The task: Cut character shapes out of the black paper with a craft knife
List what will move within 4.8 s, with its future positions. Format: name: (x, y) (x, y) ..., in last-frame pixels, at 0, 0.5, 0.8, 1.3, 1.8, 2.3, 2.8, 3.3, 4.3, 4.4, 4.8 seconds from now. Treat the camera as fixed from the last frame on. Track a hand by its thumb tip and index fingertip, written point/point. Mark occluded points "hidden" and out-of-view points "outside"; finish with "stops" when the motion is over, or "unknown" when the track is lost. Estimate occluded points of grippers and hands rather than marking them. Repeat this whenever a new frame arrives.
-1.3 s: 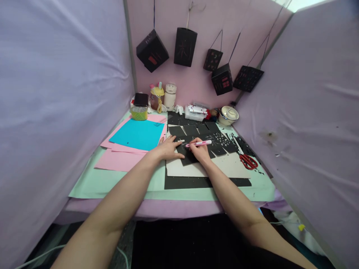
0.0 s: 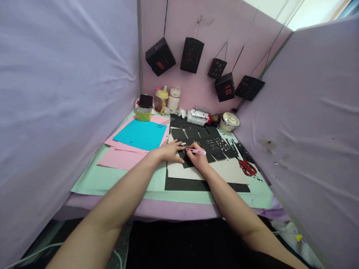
pink craft knife: (197, 152) (196, 152) (198, 152) (199, 154) (201, 156) (201, 157) (202, 159) (203, 160) stops
right hand: (188, 150)/(189, 152) (189, 150)/(190, 152) (189, 150)/(190, 153) (191, 152)/(192, 155) (193, 154)/(194, 157) (193, 155)/(194, 158) (194, 157)/(196, 160) (195, 157)/(197, 161) (196, 159)/(198, 163) stops

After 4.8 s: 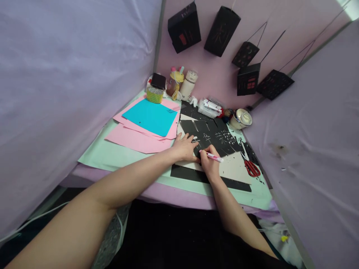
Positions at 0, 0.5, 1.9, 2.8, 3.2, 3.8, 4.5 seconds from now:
pink craft knife: (212, 156) (211, 158) (215, 149) (220, 147) (216, 146) (216, 148) (214, 151)
left hand: (201, 161)/(198, 144) (201, 159)/(198, 143) (199, 156)/(197, 141) (195, 154)/(196, 144) stops
right hand: (204, 152)/(206, 156) (203, 152)/(206, 157) (206, 144)/(206, 146) (209, 142)/(209, 144) (205, 142)/(205, 144) (204, 145)/(205, 145) (203, 147)/(202, 147)

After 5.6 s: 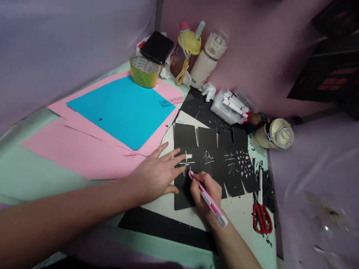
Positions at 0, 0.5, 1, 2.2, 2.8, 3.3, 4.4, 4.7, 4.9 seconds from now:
pink craft knife: (208, 199) (213, 191) (212, 192) (208, 199) (206, 201) (208, 199) (202, 207) (201, 209) (202, 211)
right hand: (194, 180)/(192, 182) (197, 180)/(196, 179) (196, 181)/(194, 179) (194, 181)/(192, 183) (194, 181)/(192, 184) (193, 181)/(193, 185) (192, 184)/(191, 191) (191, 185)/(191, 193) (192, 187)/(190, 195)

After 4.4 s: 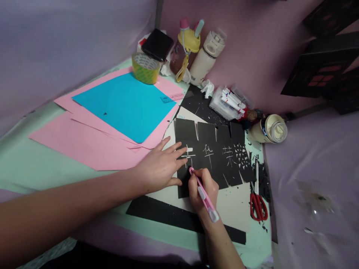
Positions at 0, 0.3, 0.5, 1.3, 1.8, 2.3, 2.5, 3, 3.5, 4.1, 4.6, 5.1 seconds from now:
pink craft knife: (204, 194) (203, 196) (203, 198) (201, 202) (200, 205) (205, 205) (208, 210) (206, 217) (203, 224) (204, 225) (205, 226) (207, 224)
right hand: (194, 174)/(193, 180) (193, 175)/(193, 182) (194, 176)/(192, 184) (193, 180)/(190, 186) (191, 183)/(189, 190) (193, 183)/(192, 189) (194, 186)/(194, 193) (195, 192)/(194, 198) (195, 195)/(192, 201) (195, 196)/(194, 205) (195, 196)/(194, 206) (196, 195)/(195, 202)

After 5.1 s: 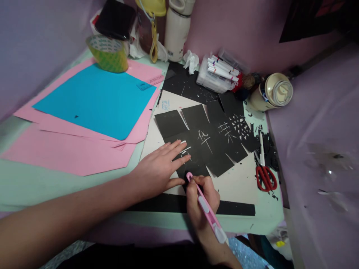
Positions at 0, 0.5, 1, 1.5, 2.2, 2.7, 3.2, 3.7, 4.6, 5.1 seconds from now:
pink craft knife: (206, 207) (204, 199) (200, 201) (202, 203) (200, 212) (202, 206) (206, 205) (214, 194) stops
left hand: (183, 181)/(188, 157) (181, 182)/(187, 155) (180, 178)/(187, 155) (181, 179)/(187, 155) (182, 180)/(187, 154) (181, 182)/(187, 155) (180, 174)/(187, 155) (180, 170)/(188, 155) (179, 169)/(184, 171) (178, 169)/(184, 172)
right hand: (193, 180)/(191, 188) (191, 177)/(190, 177) (189, 176)/(188, 182) (190, 177)/(189, 184) (187, 184)/(188, 193) (190, 180)/(188, 185) (192, 179)/(191, 186) (194, 173)/(195, 181) stops

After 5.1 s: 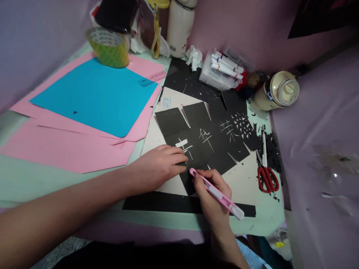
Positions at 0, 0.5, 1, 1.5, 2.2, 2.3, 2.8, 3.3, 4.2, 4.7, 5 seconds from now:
pink craft knife: (217, 194) (217, 192) (217, 192) (214, 194) (214, 194) (214, 195) (217, 189) (216, 191) (220, 157) (214, 164) (213, 164)
left hand: (179, 168)/(184, 171) (178, 168)/(184, 171) (179, 169)/(184, 171) (179, 168)/(185, 169) (179, 168)/(185, 169) (179, 168)/(185, 169) (177, 168)/(185, 170) (179, 164)/(183, 161) (174, 166)/(182, 169) (175, 167)/(181, 172) (174, 168)/(180, 172)
right hand: (197, 174)/(196, 178) (196, 173)/(196, 178) (196, 173)/(196, 176) (195, 175)/(194, 177) (195, 174)/(195, 177) (195, 174)/(195, 178) (196, 171)/(196, 175) (197, 172)/(197, 173) (201, 159)/(198, 157) (197, 169)/(197, 170) (197, 170)/(198, 171)

